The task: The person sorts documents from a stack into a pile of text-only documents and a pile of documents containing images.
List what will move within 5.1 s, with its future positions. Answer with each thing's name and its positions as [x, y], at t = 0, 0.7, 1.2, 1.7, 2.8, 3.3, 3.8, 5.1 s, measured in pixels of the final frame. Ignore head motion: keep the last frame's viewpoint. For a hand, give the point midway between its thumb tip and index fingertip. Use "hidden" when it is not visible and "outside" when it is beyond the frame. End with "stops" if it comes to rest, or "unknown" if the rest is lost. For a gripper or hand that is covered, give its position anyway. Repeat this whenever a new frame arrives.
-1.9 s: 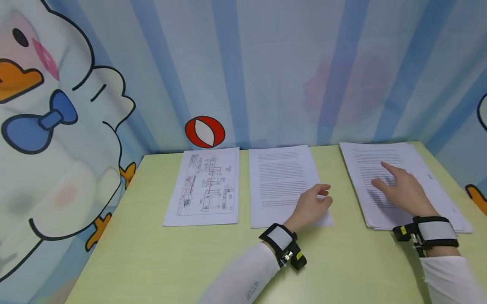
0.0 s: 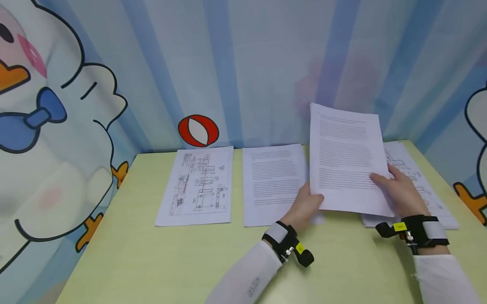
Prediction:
plain text sheet: [348, 160] [293, 152] [278, 175] [278, 182] [279, 178] stops
diagram sheet with red stamps: [411, 177] [411, 177] [411, 177] [411, 177] [411, 177] [411, 177] [387, 182] [346, 162]
left hand: [318, 185] [266, 174] [248, 187] [246, 189] [317, 181] [341, 197] [347, 197] [320, 185]
right hand: [366, 165] [315, 163] [302, 175] [306, 177] [372, 158] [394, 170] [395, 181] [364, 162]

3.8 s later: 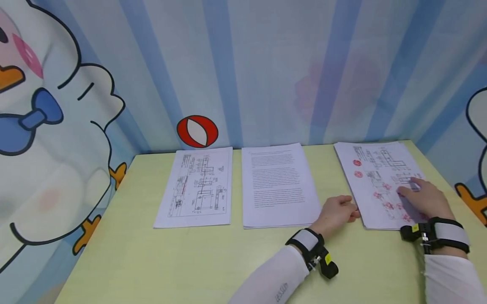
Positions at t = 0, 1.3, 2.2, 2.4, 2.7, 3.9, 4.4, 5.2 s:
diagram sheet with red stamps: [389, 184] [347, 164] [244, 154] [224, 159] [202, 172] [198, 185] stops
left hand: [347, 198] [320, 186] [218, 174] [195, 177] [172, 186] [170, 190] [216, 175] [310, 183]
right hand: [395, 182] [364, 163] [272, 169] [251, 177] [232, 183] [230, 189] [262, 173] [372, 167]

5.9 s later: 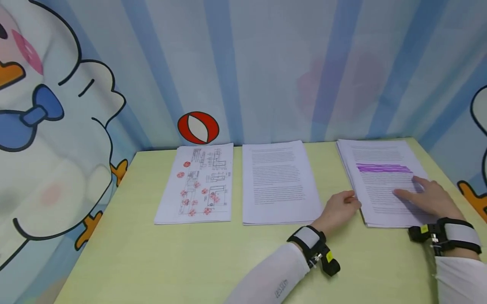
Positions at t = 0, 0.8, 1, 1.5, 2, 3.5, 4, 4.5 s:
text sheet with purple highlighting: [392, 182] [371, 179] [366, 177] [346, 154] [300, 149] [278, 181] stops
left hand: [349, 193] [346, 192] [340, 192] [311, 175] [268, 173] [243, 181] [285, 176] [323, 183]
right hand: [396, 182] [380, 181] [373, 177] [366, 159] [323, 155] [322, 169] [358, 164] [382, 165]

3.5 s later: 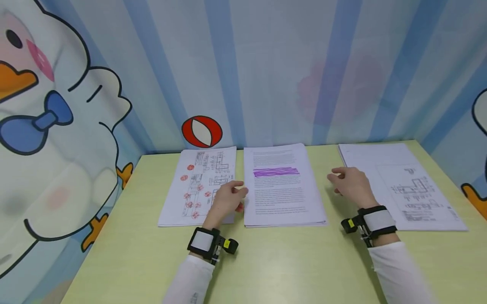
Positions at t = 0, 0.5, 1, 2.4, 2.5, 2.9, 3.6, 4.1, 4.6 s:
sheet with small corner diagram: [396, 185] [396, 185] [396, 185] [391, 182] [391, 182] [388, 181] [369, 180] [359, 170] [322, 154]
left hand: [246, 183] [287, 178] [326, 185] [350, 196] [349, 196] [349, 195] [347, 197] [334, 187] [290, 171]
right hand: [324, 171] [360, 166] [383, 167] [402, 181] [400, 181] [395, 180] [381, 176] [374, 165] [342, 163]

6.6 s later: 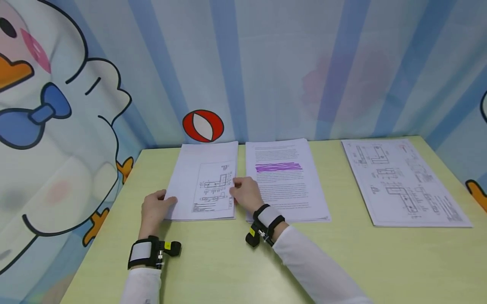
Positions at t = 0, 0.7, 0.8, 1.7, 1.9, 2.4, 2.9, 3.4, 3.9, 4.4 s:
sheet with full-page technical drawings: [399, 182] [399, 182] [399, 182] [399, 182] [399, 182] [399, 182] [397, 182] [383, 180] [374, 174] [358, 154]
left hand: [174, 191] [192, 167] [204, 165] [282, 165] [298, 170] [340, 187] [356, 191] [356, 191] [341, 187] [326, 176]
right hand: [232, 183] [251, 168] [260, 164] [346, 155] [363, 158] [402, 169] [408, 177] [402, 175] [386, 171] unknown

